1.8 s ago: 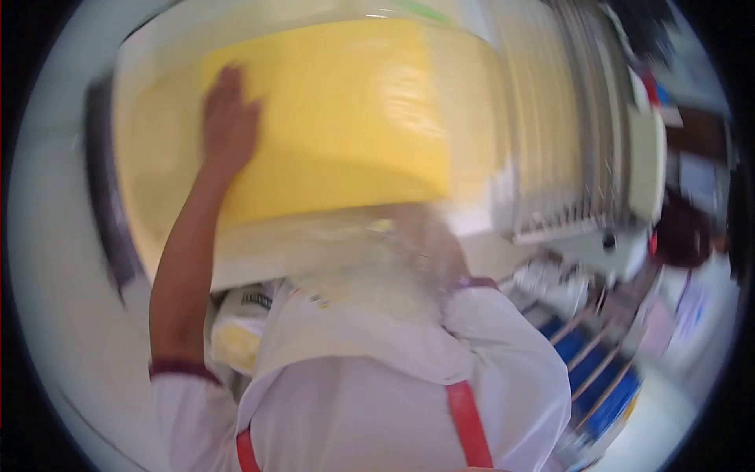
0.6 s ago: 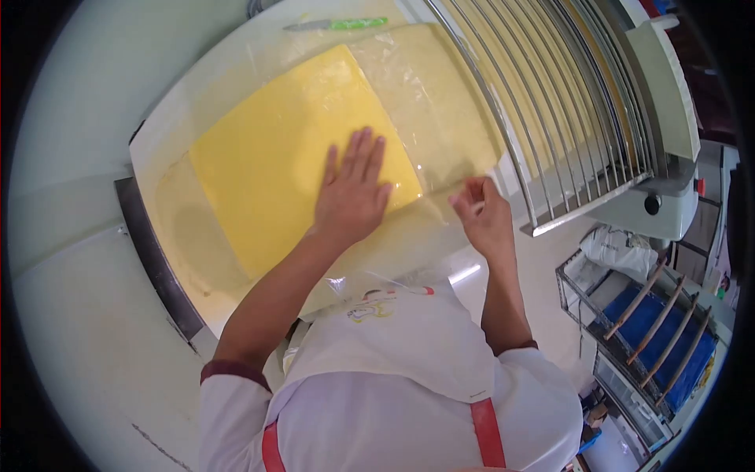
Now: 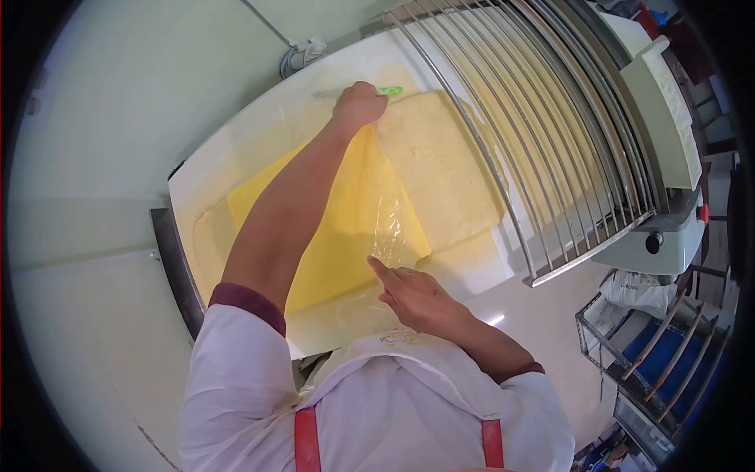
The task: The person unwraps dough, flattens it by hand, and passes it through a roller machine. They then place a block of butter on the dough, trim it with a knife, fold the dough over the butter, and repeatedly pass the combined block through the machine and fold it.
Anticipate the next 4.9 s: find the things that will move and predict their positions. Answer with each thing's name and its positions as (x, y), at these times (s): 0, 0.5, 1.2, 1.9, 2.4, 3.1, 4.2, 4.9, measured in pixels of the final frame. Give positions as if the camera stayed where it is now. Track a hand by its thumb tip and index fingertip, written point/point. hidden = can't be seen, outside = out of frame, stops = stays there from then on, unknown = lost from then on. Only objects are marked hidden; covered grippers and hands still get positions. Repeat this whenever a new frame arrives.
clear plastic sheet: (348, 212) (256, 248) (203, 425) (337, 398) (314, 410) hidden hidden hidden
pale dough sheet: (436, 171) (436, 171) (436, 171) (436, 171) (436, 171) (442, 179) (351, 195) (333, 202)
left hand: (382, 90)/(371, 98) (180, 202)/(185, 202) (182, 410)/(177, 400) (337, 392)/(327, 390) (286, 400)/(284, 393) (433, 117)/(422, 88) (294, 152)/(300, 139) (305, 216)/(280, 191)
right hand: (385, 297)/(374, 259) (240, 375)/(208, 356) (189, 467)/(182, 463) (284, 398)/(273, 389) (290, 353)/(282, 339) (480, 222)/(487, 214) (374, 270)/(364, 241) (275, 161)/(280, 147)

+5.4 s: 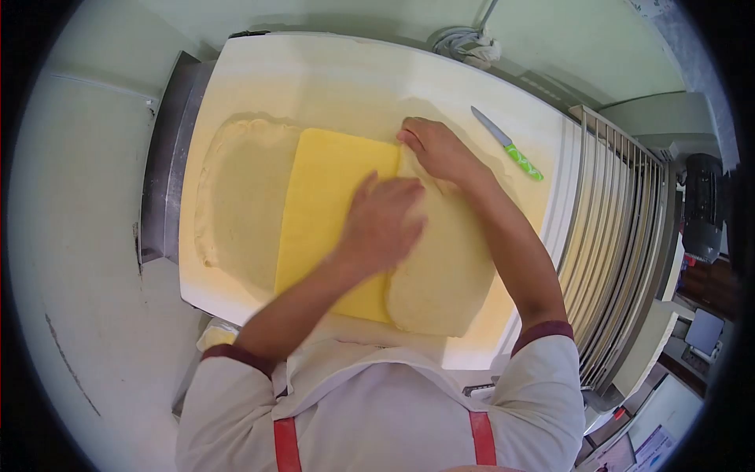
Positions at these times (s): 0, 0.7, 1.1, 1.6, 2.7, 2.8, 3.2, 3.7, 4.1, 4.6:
pale dough sheet: (436, 248) (434, 234) (436, 241) (434, 245) (420, 239) (417, 241) (437, 251) (423, 245) (408, 238) (411, 257)
left hand: (417, 209)/(416, 176) (419, 142)/(410, 144) (444, 154)/(437, 154) (467, 167)/(461, 163) (509, 174)/(506, 171) (509, 172)/(505, 170) (448, 272)/(445, 273) (394, 331)/(394, 322) (369, 331)/(367, 329) (363, 326)/(368, 326)
right hand: (402, 137)/(410, 137) (430, 147)/(431, 151) (457, 158)/(455, 159) (479, 164)/(478, 165) (518, 272)/(521, 261) (482, 299)/(493, 283) (421, 332)/(426, 319) (411, 316)/(418, 286) (373, 322)/(375, 293) (378, 350)/(374, 340)

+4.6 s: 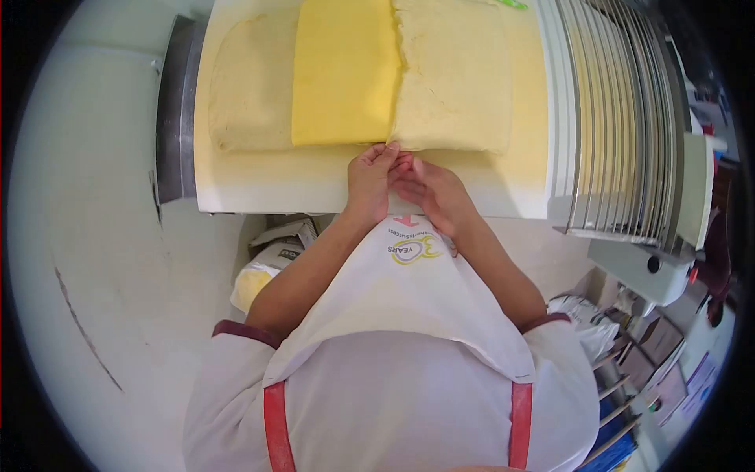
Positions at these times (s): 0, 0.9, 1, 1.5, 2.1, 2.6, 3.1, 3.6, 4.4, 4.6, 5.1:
pale dough sheet: (425, 77) (437, 73) (438, 74) (442, 76) (433, 74) (436, 77) (433, 75) (430, 68) (254, 91) (244, 78) (377, 43)
left hand: (393, 145)/(398, 149) (420, 144)/(424, 148) (421, 145)/(423, 148) (437, 147)/(436, 145) (469, 154)/(467, 150) (483, 153)/(482, 156) (488, 149)/(488, 156) (308, 149)/(314, 147) (222, 115)/(214, 114) (207, 117)/(202, 116) (392, 103)/(382, 75)
right hand: (414, 167)/(409, 163) (429, 152)/(427, 161) (437, 148)/(432, 160) (460, 144)/(452, 156) (470, 152)/(465, 162) (488, 152)/(482, 164) (500, 150)/(494, 162) (528, 73)/(531, 67) (233, 46)/(228, 40) (219, 41)/(215, 37) outside

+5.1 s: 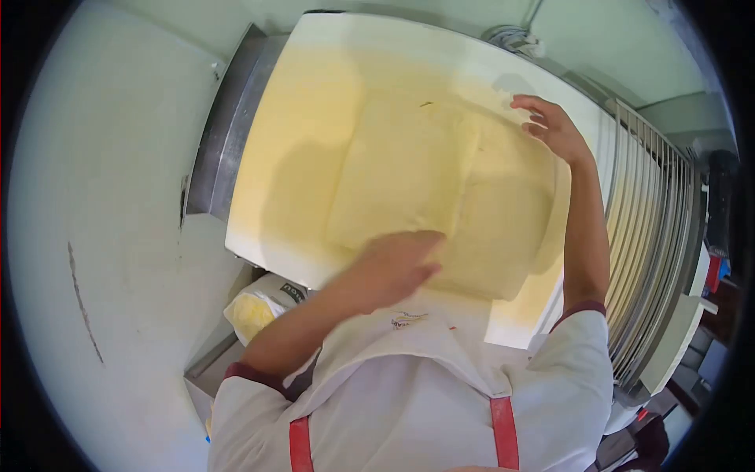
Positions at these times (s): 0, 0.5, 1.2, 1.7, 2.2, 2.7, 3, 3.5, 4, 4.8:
pale dough sheet: (442, 195) (450, 173) (449, 163) (443, 171) (441, 167) (436, 167) (436, 166) (430, 154) (432, 159) (443, 170)
left hand: (435, 263)/(436, 230) (426, 110)/(434, 93) (449, 98)/(445, 88) (459, 98)/(448, 104) (431, 105)/(420, 105) (416, 96)/(410, 97) (408, 88)/(406, 84) (394, 95)/(393, 88) (384, 81)/(383, 87) (424, 93)/(418, 97)
right hand: (514, 126)/(502, 109) (457, 117)/(462, 106) (468, 105)/(469, 100) (467, 103)/(472, 112) (446, 97)/(449, 103) (432, 94)/(432, 96) (432, 89)/(430, 88) (404, 89)/(407, 86) (428, 83)/(426, 85) (442, 88)/(442, 86)

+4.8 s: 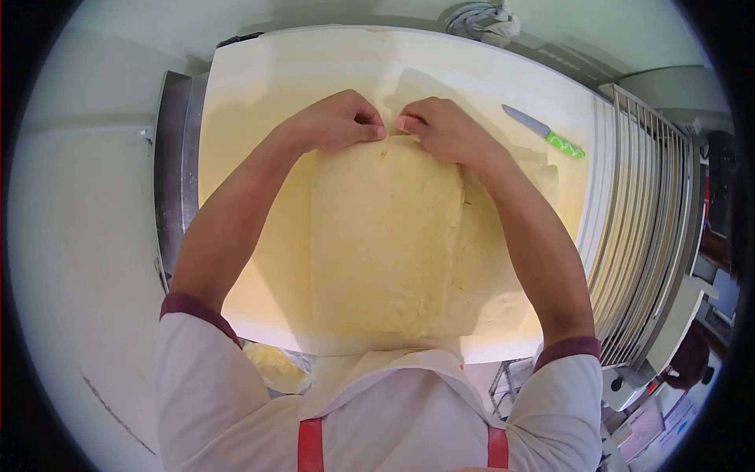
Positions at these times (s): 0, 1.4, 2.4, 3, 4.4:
pale dough sheet: (425, 238) (457, 252) (461, 291) (448, 305) (425, 306)
left hand: (383, 135)/(376, 139) (486, 151)/(462, 142) (484, 238)/(497, 196) (479, 290)/(502, 255) (392, 338)/(401, 315)
right hand: (405, 125)/(405, 117) (433, 286)/(461, 238) (410, 358)/(426, 338) (395, 364)/(417, 341) (410, 352)/(409, 348)

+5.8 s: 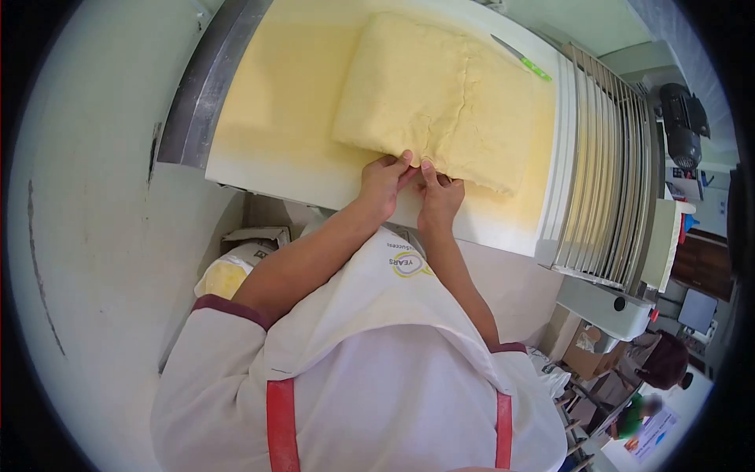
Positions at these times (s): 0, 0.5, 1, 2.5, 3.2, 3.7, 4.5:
pale dough sheet: (442, 100) (435, 99) (435, 97) (450, 103) (463, 103) (456, 94) (453, 92)
left hand: (408, 151)/(409, 157) (392, 150)/(394, 154) (380, 146)/(382, 154) (341, 143)/(339, 154) (438, 167)/(445, 128) (441, 146)/(444, 112) (447, 145)/(446, 106)
right hand: (421, 164)/(437, 160) (408, 163)/(418, 158) (394, 156)/(404, 148) (430, 170)/(422, 176) (456, 158)/(470, 150) (457, 131)/(466, 125) (463, 97)/(470, 101)

